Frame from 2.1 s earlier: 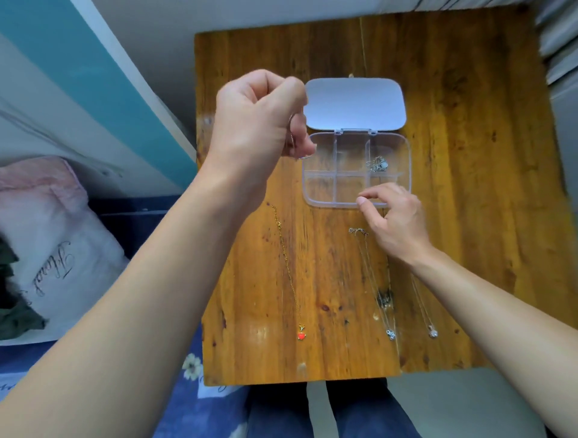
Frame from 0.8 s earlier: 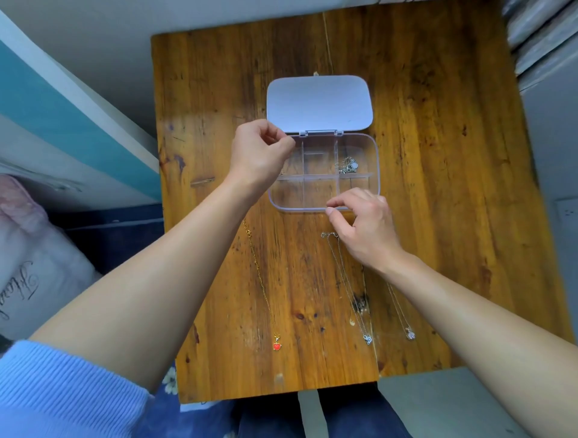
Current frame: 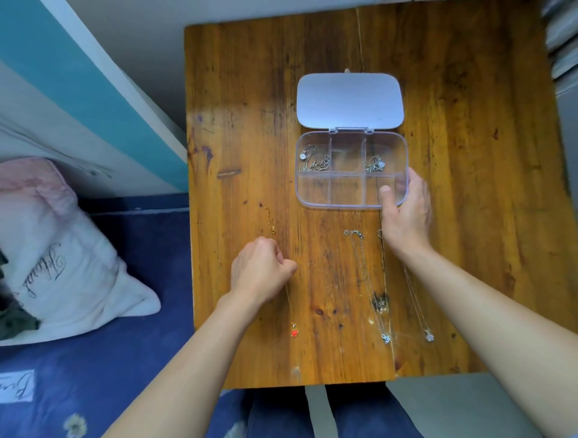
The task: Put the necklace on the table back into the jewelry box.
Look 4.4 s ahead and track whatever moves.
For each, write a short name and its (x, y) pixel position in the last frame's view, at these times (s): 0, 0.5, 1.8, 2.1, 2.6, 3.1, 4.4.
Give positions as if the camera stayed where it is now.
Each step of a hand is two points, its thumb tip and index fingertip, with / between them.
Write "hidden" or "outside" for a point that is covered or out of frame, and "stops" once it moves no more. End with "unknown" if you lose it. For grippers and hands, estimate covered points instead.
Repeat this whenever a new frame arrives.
gold necklace with red pendant: (286, 289) (315, 178) (317, 195) stops
thin necklace with pale flower pendant: (413, 291) (413, 291) (414, 281) (408, 280) (446, 171) (412, 191) (386, 202)
left hand: (285, 260)/(279, 264) (298, 138)/(294, 149) (327, 208)/(323, 208) (324, 210)/(321, 212) stops
right hand: (388, 186)/(409, 167) (389, 185)/(408, 167) (404, 275)/(413, 277) (406, 281)/(407, 291) (454, 170)/(460, 172) (417, 168)/(415, 170) (404, 194)/(405, 193)

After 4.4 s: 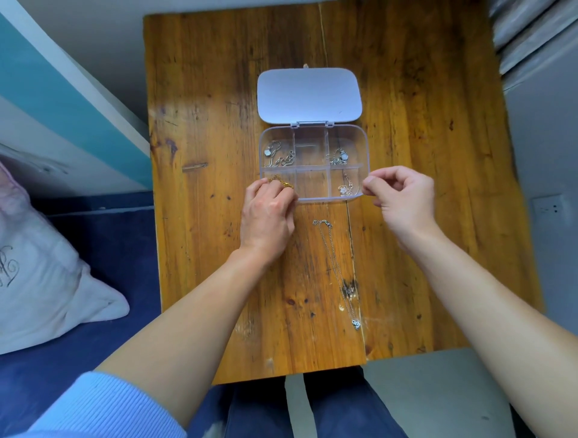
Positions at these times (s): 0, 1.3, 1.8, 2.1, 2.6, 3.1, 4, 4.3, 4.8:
silver necklace with bluish pendant: (337, 271) (337, 271) (340, 280) (336, 278) (399, 265) (475, 205) (479, 187) (481, 181) (481, 181)
left hand: (288, 201)/(289, 204) (310, 220)/(308, 214) (330, 224)/(322, 230) (321, 227)/(318, 233) (386, 212)/(382, 203) (468, 141)/(491, 139) (456, 120)/(449, 117) (322, 121)/(313, 120) (258, 157)/(264, 163)
right hand: (366, 181)/(366, 179) (365, 241)/(367, 237) (351, 323)/(355, 324) (357, 324)/(358, 329) (420, 314)/(422, 312) (495, 253)/(501, 256) (496, 223)/(501, 239) (418, 181)/(421, 191) (351, 102)/(354, 96)

